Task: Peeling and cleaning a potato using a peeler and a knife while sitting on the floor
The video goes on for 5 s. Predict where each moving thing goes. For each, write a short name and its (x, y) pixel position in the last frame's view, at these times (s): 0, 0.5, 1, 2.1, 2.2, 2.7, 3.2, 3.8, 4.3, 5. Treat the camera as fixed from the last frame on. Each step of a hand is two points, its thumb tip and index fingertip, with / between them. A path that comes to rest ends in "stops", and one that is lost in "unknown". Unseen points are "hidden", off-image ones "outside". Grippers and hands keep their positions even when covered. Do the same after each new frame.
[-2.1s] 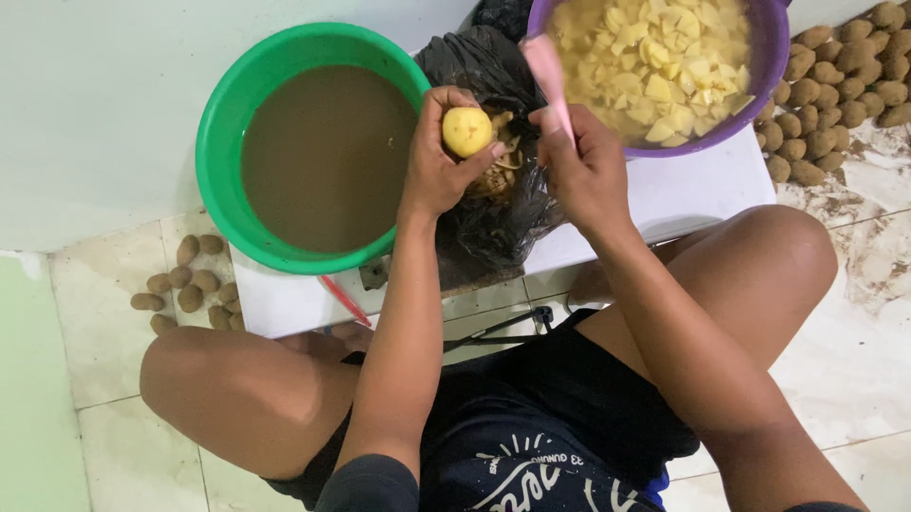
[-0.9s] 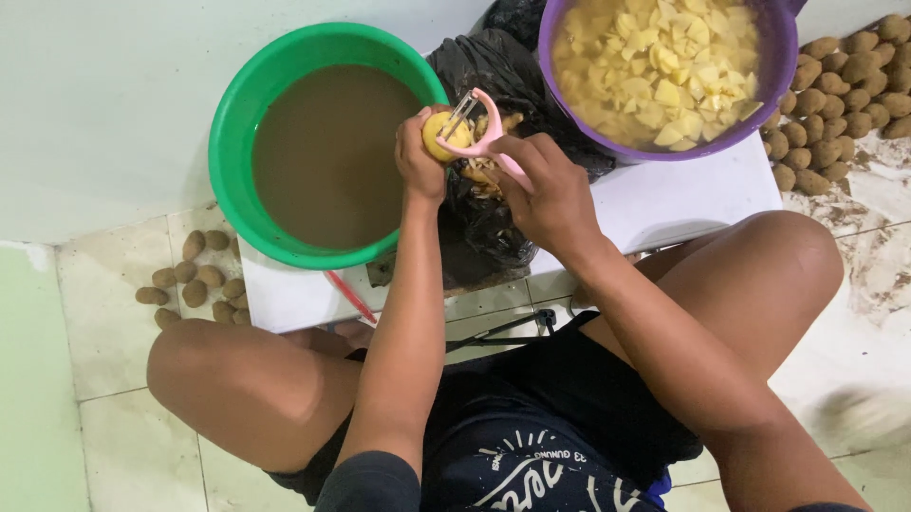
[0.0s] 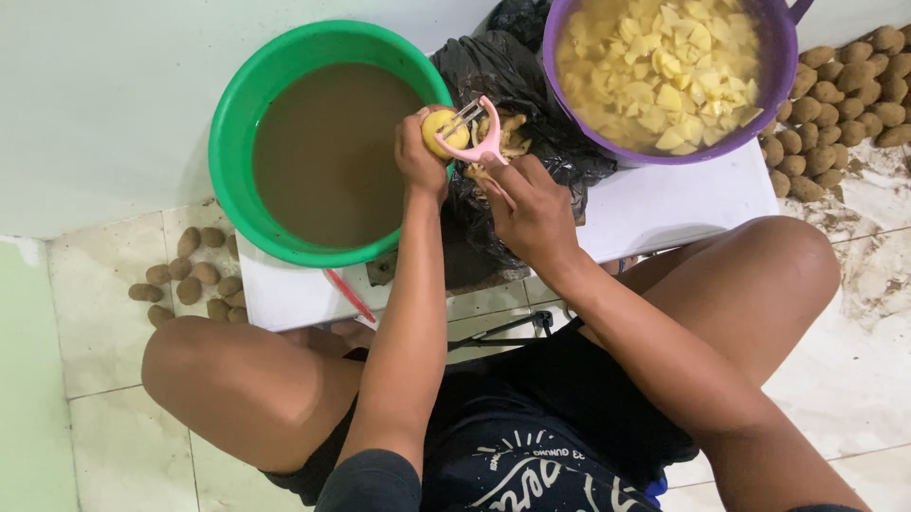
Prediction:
peeled yellow potato: (444, 132) (443, 131) (439, 131) (429, 136) (432, 139) (437, 152) (435, 166) (433, 173) (440, 176) (451, 178)
pink Y-shaped peeler: (484, 148) (486, 149) (485, 156) (523, 142) (530, 141) (646, 179) (617, 182) (606, 196) stops
left hand: (421, 113)/(455, 119) (418, 117)/(451, 120) (407, 115)/(437, 117) (423, 125)/(431, 108) (436, 134)/(429, 110) (460, 195)/(429, 126) (478, 212)/(424, 148) (478, 204)/(422, 159) (478, 209)/(434, 158) (485, 211)/(446, 161)
right hand: (482, 178)/(477, 161) (486, 179)/(478, 162) (487, 184)/(487, 166) (539, 157)/(528, 138) (547, 161)/(539, 133) (650, 201)/(662, 173) (617, 197)/(633, 202) (496, 235)/(490, 211) (481, 247)/(484, 229) (475, 250)/(487, 231)

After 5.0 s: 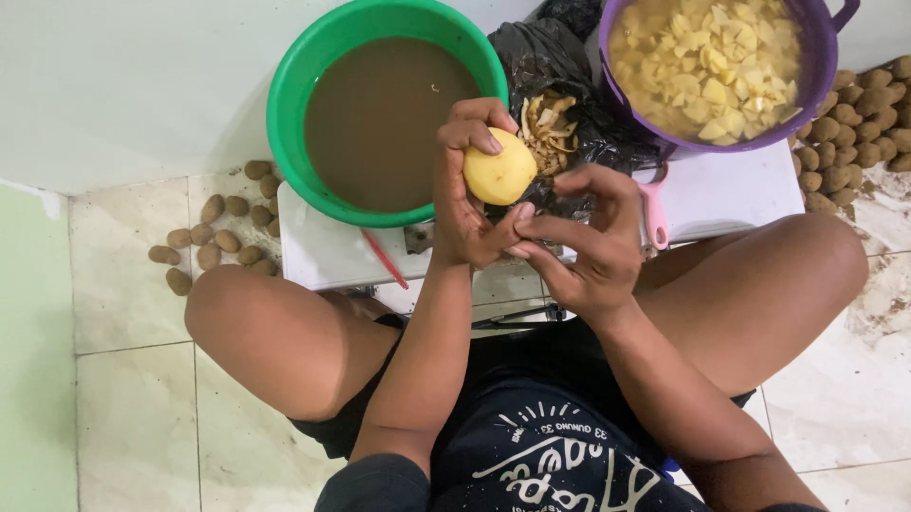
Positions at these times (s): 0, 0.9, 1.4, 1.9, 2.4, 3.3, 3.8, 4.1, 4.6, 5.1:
peeled yellow potato: (500, 166) (446, 170) (428, 157) (395, 155) (462, 109) (468, 110) (474, 114) (473, 116) (471, 118) (468, 112)
kitchen knife with brown handle: hidden hidden hidden (620, 223) (588, 110) (600, 140) (590, 155) (579, 161) (578, 164) (570, 160)
left hand: (530, 204)/(498, 148) (446, 197)/(433, 141) (389, 155)/(433, 136) (349, 148)/(395, 124) (486, 130)/(468, 80) (501, 129)/(468, 82) (493, 132)/(477, 87) (487, 140)/(479, 89) (485, 142)/(481, 94) (484, 130)/(470, 84)
right hand: (509, 243)/(525, 224) (611, 229)/(611, 203) (599, 228)/(615, 200) (677, 264)/(675, 280) (603, 169)/(625, 143) (620, 188)/(638, 163) (617, 190)/(629, 170) (610, 198)/(627, 169) (614, 198)/(626, 166) (602, 198)/(615, 168)

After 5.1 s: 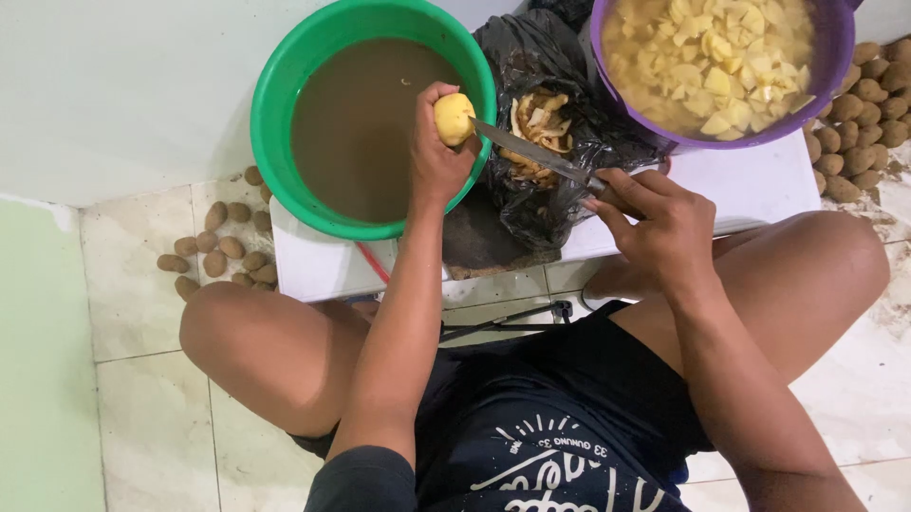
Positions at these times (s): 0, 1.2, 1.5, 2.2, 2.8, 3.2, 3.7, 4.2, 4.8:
kitchen knife with brown handle: (558, 164) (542, 168) (544, 168) (543, 168) (540, 169) (541, 168) (557, 158) (562, 156) (552, 161)
right hand: (592, 201)/(604, 170) (571, 207)/(582, 179) (576, 207)/(583, 178) (575, 207)/(584, 179) (563, 212)/(577, 181) (570, 206)/(582, 176) (595, 190)/(600, 166) (605, 186)/(605, 162) (587, 194)/(589, 170)

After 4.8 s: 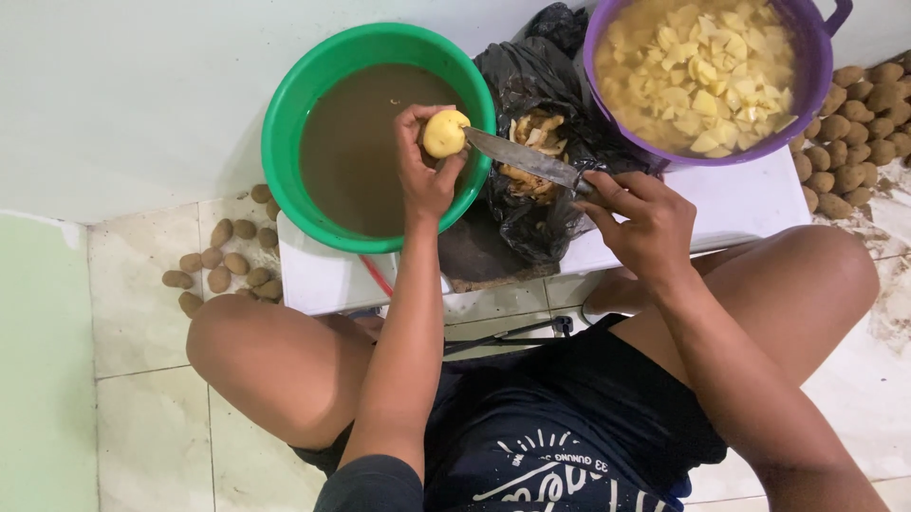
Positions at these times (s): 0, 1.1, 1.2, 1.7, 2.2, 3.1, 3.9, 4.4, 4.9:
peeled yellow potato: (446, 134) (451, 133) (447, 131) (444, 134) (450, 136) (436, 133) (441, 132) (448, 135) (464, 145)
kitchen knife with brown handle: (549, 169) (544, 160) (547, 164) (539, 177) (533, 175) (539, 181) (535, 178) (541, 177) (529, 176)
left hand: (470, 147)/(439, 108) (464, 151)/(440, 111) (455, 150)/(440, 107) (450, 154)/(439, 106) (457, 161)/(448, 112) (446, 158)/(431, 109) (450, 157)/(434, 108) (456, 156)/(443, 107) (466, 173)/(465, 122)
right hand: (584, 200)/(586, 177) (570, 198)/(580, 174) (576, 202)/(586, 179) (568, 212)/(574, 187) (567, 213)/(570, 188) (572, 214)/(577, 190) (568, 213)/(573, 189) (570, 211)/(576, 186) (550, 214)/(557, 189)

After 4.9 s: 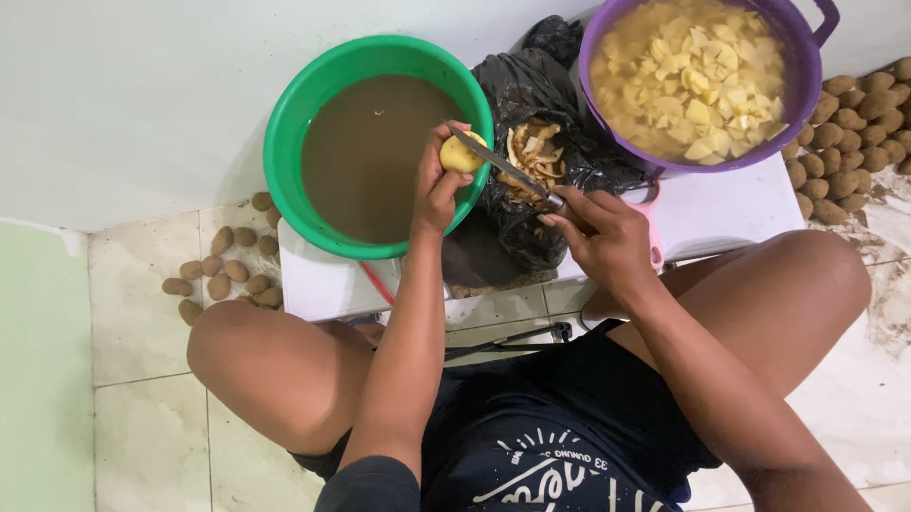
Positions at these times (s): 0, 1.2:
kitchen knife with brown handle: (527, 182) (557, 203)

